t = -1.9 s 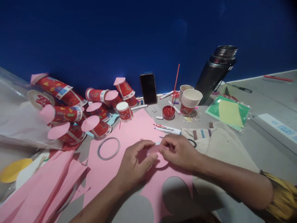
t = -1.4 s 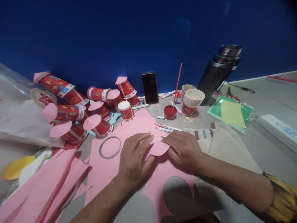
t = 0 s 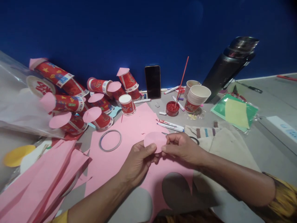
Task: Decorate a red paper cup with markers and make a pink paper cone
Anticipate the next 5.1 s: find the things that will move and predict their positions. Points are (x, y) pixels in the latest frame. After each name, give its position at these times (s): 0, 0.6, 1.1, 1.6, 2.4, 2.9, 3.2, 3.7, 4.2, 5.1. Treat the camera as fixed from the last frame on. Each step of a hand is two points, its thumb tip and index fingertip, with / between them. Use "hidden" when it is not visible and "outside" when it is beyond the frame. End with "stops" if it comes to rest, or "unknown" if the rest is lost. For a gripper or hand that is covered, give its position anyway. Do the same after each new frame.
pink paper circle / cone: (155, 142) (157, 143) (155, 143) (136, 128) (142, 133) (142, 133) (141, 133) (141, 134) (140, 133) (156, 150)
left hand: (158, 144)/(162, 147) (157, 147)/(161, 153) (160, 148)/(164, 151) (143, 131)/(139, 135) (150, 134)/(149, 141) (152, 137)/(149, 139) (153, 139)/(147, 142) (151, 139)/(147, 141) (150, 136)/(148, 140) (162, 156)/(161, 147)
right hand: (157, 149)/(164, 154) (158, 150)/(164, 152) (158, 151)/(160, 137) (168, 140)/(170, 136) (161, 145)/(163, 142) (162, 146)/(164, 145) (163, 146)/(164, 145) (160, 148)/(161, 152) (166, 144)/(164, 147) (162, 139)/(159, 133)

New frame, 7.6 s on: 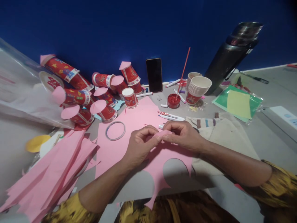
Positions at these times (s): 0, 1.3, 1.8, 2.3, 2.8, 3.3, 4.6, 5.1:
pink paper circle / cone: (163, 135) (162, 125) (154, 126) (142, 122) (139, 120) (140, 122) (145, 116) (142, 115)
left hand: (163, 136)/(161, 141) (150, 123)/(156, 124) (141, 116)/(155, 121) (138, 117)/(144, 115) (133, 114)/(141, 114) (133, 116)/(142, 115) (139, 109)/(150, 111) (135, 108)/(144, 109)
right hand: (160, 137)/(165, 138) (163, 132)/(168, 135) (169, 124)/(168, 125) (164, 135)/(171, 134) (184, 114)/(186, 117) (181, 165)/(180, 163) (175, 159)/(179, 159) (156, 172)/(148, 171)

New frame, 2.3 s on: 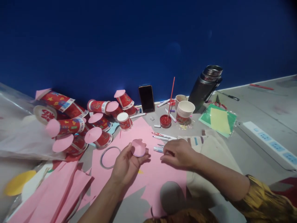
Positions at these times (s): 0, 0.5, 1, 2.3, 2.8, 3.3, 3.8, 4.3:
pink paper circle / cone: (138, 148) (135, 146) (137, 147) (141, 141) (138, 139) stops
left hand: (135, 143)/(140, 141) (130, 140)/(137, 139) (130, 141)/(138, 140) (135, 134)/(145, 136) (132, 133)/(140, 133) (131, 133)/(139, 131) (130, 133)/(140, 132) (127, 131)/(138, 130)
right hand: (160, 158)/(166, 156) (176, 135)/(179, 137) (178, 188)/(178, 185) (172, 182)/(176, 182) (155, 200)/(147, 199) (199, 86)/(198, 91) (178, 141)/(183, 144) (169, 141)/(171, 142)

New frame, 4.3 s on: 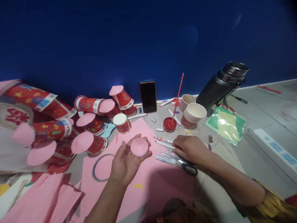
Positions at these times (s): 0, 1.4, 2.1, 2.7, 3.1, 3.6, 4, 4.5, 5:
pink paper circle / cone: (140, 147) (143, 149) (148, 154) (146, 153) (144, 155) (147, 159) (149, 158) (148, 157) (143, 153)
white and blue glue tube: (166, 159) (165, 153) (152, 152) (158, 148) (155, 154) (153, 157) (155, 153) (157, 151) (158, 148)
left hand: (126, 139)/(139, 136) (143, 150)/(142, 137) (150, 152)/(151, 145) (148, 154)/(149, 143) (132, 141)/(144, 141) (142, 146)/(153, 148) (150, 152)/(155, 152) (149, 150)/(153, 150) (148, 156)/(147, 144)
right hand: (173, 149)/(175, 149) (163, 156)/(165, 154) (151, 154)/(154, 152) (154, 149)/(158, 146) (152, 157)/(153, 154) (151, 158)/(153, 155) (152, 154)/(154, 152) (154, 151)/(159, 150) (155, 149)/(157, 145)

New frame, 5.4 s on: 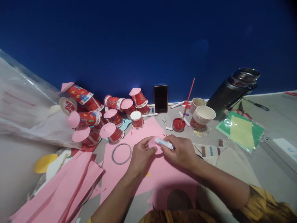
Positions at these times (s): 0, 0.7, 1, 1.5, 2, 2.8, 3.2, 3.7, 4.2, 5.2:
pink paper circle / cone: (155, 146) (159, 147) (159, 148) (159, 148) (158, 151) (155, 147) (158, 150) (155, 152) (154, 153) (161, 158)
white and blue glue tube: (164, 143) (165, 143) (163, 144) (164, 142) (164, 145) (168, 138) (166, 141) (169, 137) (167, 140) (169, 138)
left hand: (159, 148)/(157, 137) (161, 148)/(162, 138) (162, 151)/(164, 141) (161, 150)/(165, 143) (158, 150)/(163, 152) (157, 152)/(160, 145) (163, 157)/(164, 145) (159, 152)/(156, 139) (153, 152)/(152, 138) (155, 157)/(151, 159)
right hand: (162, 143)/(164, 143) (162, 143)/(164, 142) (161, 145)/(163, 144) (162, 143)/(164, 142) (160, 147)/(163, 145) (168, 136)/(168, 140) (164, 141)/(164, 140) (169, 137)/(167, 137) (167, 142)/(165, 138) (168, 139)/(167, 137)

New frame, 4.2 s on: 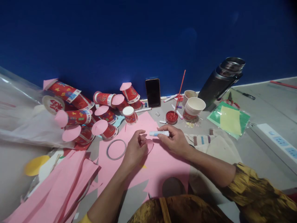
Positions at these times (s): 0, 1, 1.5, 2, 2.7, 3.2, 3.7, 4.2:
pink paper circle / cone: (148, 146) (155, 150) (150, 142) stops
white and blue glue tube: (159, 133) (162, 131) (157, 138) stops
left hand: (146, 146)/(145, 133) (149, 150)/(145, 153) (149, 143)/(143, 145) (151, 140)/(150, 144) (149, 139)/(147, 148) (152, 140)/(148, 150) (148, 139)/(143, 150) (150, 140)/(151, 147)
right hand: (159, 135)/(158, 131) (161, 132)/(160, 130) (154, 141)/(153, 137) stops

